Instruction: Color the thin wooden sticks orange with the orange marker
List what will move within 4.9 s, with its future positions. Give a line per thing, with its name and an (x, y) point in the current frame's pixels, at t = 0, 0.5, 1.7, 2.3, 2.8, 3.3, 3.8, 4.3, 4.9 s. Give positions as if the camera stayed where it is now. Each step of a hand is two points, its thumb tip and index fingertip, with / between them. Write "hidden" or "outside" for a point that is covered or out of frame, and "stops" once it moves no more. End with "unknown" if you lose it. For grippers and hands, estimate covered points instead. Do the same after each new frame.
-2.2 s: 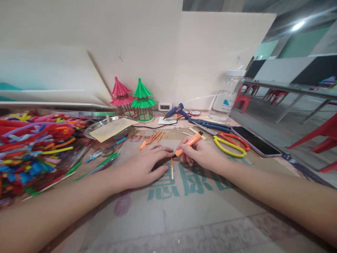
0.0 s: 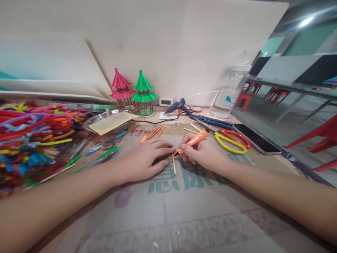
orange marker: (192, 143) (190, 145) (190, 143) (190, 148) (190, 150) (191, 148) (191, 144) (191, 146) (191, 149)
right hand: (179, 149)/(183, 150) (177, 151)/(181, 153) (178, 148)/(181, 151) (178, 159)/(182, 158) (178, 162)/(182, 161) (178, 159)/(182, 161) (177, 151)/(181, 153) (178, 154)/(182, 155) (179, 160)/(183, 160)

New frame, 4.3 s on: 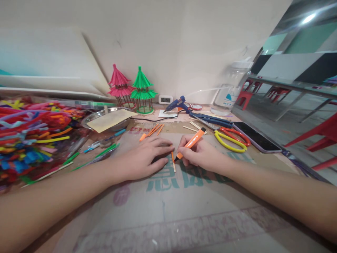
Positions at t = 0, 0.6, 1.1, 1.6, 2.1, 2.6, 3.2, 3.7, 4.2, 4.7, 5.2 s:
right hand: (177, 153)/(182, 153) (178, 159)/(183, 158) (179, 160)/(182, 160) (178, 152)/(182, 154) (177, 150)/(183, 152) (178, 161)/(183, 159) (180, 160)/(183, 159) (180, 161)/(184, 159) (178, 148)/(182, 150) (179, 151)/(182, 152) (179, 154)/(183, 155)

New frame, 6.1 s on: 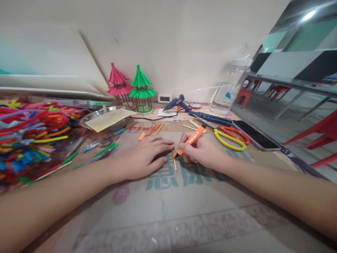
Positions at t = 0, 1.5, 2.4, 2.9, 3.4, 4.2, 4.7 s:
right hand: (178, 148)/(182, 150) (179, 159)/(183, 159) (178, 147)/(182, 149) (178, 149)/(183, 150) (178, 148)/(182, 150) (180, 158)/(184, 157) (180, 159)/(184, 158)

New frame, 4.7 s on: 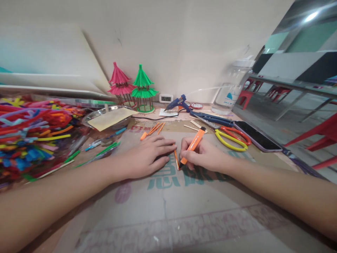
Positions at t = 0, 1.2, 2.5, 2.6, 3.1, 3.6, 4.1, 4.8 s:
orange marker: (193, 146) (193, 140) (193, 141) (193, 140) (193, 138) (194, 141) (194, 143) (195, 138)
right hand: (182, 159)/(186, 158) (181, 148)/(184, 149) (181, 148)/(185, 150) (181, 147)/(185, 149) (181, 144)/(184, 146) (181, 148)/(185, 150) (181, 152)/(187, 152) (182, 144)/(185, 146)

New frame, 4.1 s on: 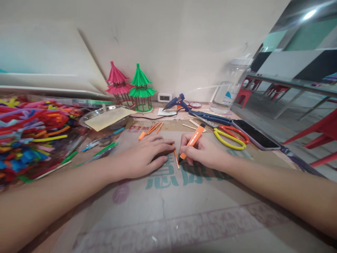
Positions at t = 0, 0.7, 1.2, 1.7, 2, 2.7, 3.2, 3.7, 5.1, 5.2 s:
right hand: (180, 151)/(185, 152) (181, 144)/(183, 146) (180, 150)/(184, 150) (180, 152)/(184, 152) (180, 150)/(183, 151) (179, 142)/(182, 146) (179, 147)/(183, 149) (180, 150)/(183, 151) (179, 143)/(182, 145) (179, 145)/(183, 147)

